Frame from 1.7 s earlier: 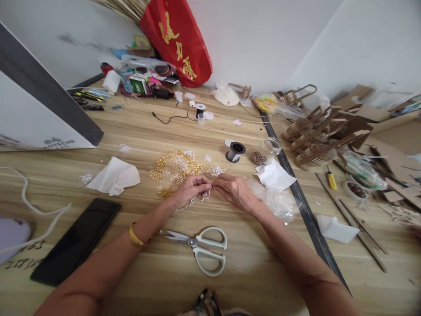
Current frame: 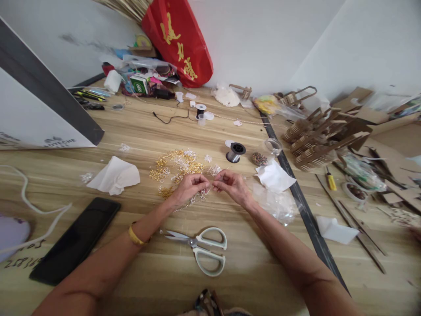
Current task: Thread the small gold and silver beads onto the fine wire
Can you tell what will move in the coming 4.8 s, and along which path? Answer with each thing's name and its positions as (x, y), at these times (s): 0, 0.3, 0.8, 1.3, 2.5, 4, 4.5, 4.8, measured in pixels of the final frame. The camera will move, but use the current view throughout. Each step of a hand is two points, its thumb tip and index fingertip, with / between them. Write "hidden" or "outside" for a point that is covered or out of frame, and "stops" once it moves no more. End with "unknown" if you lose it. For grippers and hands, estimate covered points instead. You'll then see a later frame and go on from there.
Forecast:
right hand: (213, 183)/(216, 182) (212, 184)/(212, 186) (213, 183)/(216, 182) (210, 191)/(210, 192) (215, 180)/(217, 179) (208, 185)/(209, 187) stops

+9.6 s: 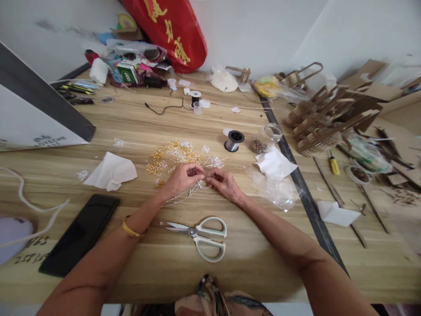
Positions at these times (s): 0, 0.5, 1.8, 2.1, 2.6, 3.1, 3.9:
beaded wire strand: (197, 185) (196, 187) (193, 183) (194, 184) (196, 182) (191, 178) (194, 182)
left hand: (205, 177)/(205, 174) (194, 187)/(196, 188) (201, 174)/(196, 177) (204, 177)/(200, 182) (205, 175)/(203, 180) (200, 167)/(198, 172) (203, 174)/(200, 178)
right hand: (206, 180)/(207, 180) (207, 180)/(208, 181) (213, 168)/(213, 171) (216, 164)/(217, 168) (216, 158)/(216, 162) (217, 150)/(218, 155) (218, 152)/(218, 156)

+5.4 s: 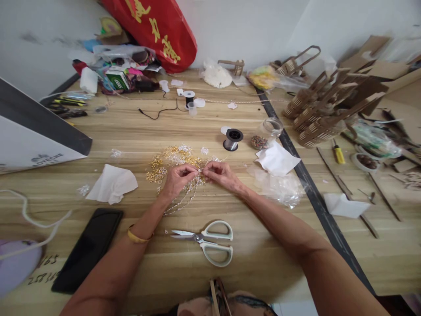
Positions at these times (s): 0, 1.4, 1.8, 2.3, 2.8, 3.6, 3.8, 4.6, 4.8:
right hand: (203, 172)/(205, 174) (206, 172)/(206, 174) (207, 170)/(206, 171) (210, 164)/(211, 167) (204, 171)/(206, 172) (204, 171)/(205, 172) (204, 172)/(206, 173) (210, 165)/(211, 167) (216, 159)/(216, 163)

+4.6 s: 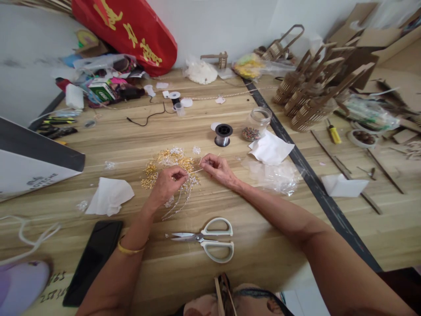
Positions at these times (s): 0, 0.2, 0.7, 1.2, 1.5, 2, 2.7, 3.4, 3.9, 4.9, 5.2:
right hand: (200, 164)/(203, 166) (205, 158)/(207, 162) (199, 165)/(202, 168) (197, 178)/(194, 178) (196, 179)/(198, 181) (196, 176)/(198, 181) (196, 177)/(195, 177) (196, 177)/(198, 175) (197, 177)/(199, 175) (197, 174)/(192, 174) (196, 179)/(195, 181)

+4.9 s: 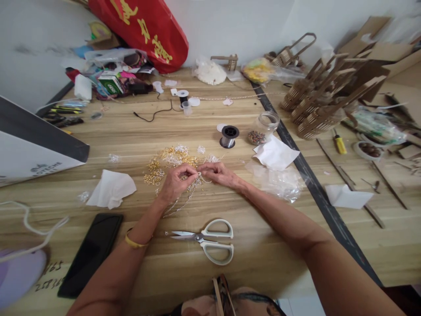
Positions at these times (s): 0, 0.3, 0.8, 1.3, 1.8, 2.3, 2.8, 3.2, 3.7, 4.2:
left hand: (198, 176)/(197, 179) (199, 176)/(197, 178) (196, 173)/(195, 175) (197, 174)/(196, 178) (199, 175)/(197, 178) (199, 176)/(198, 178) (199, 175)/(198, 179) (197, 174)/(195, 176) (192, 169)/(190, 172) (199, 174)/(198, 177)
right hand: (201, 173)/(196, 173) (200, 178)/(199, 180) (200, 176)/(203, 179) (200, 177)/(199, 176) (200, 178)/(200, 177) (200, 178)/(201, 177) (200, 179)/(201, 177) (201, 179)/(202, 179) (205, 165)/(205, 164) (199, 176)/(201, 175)

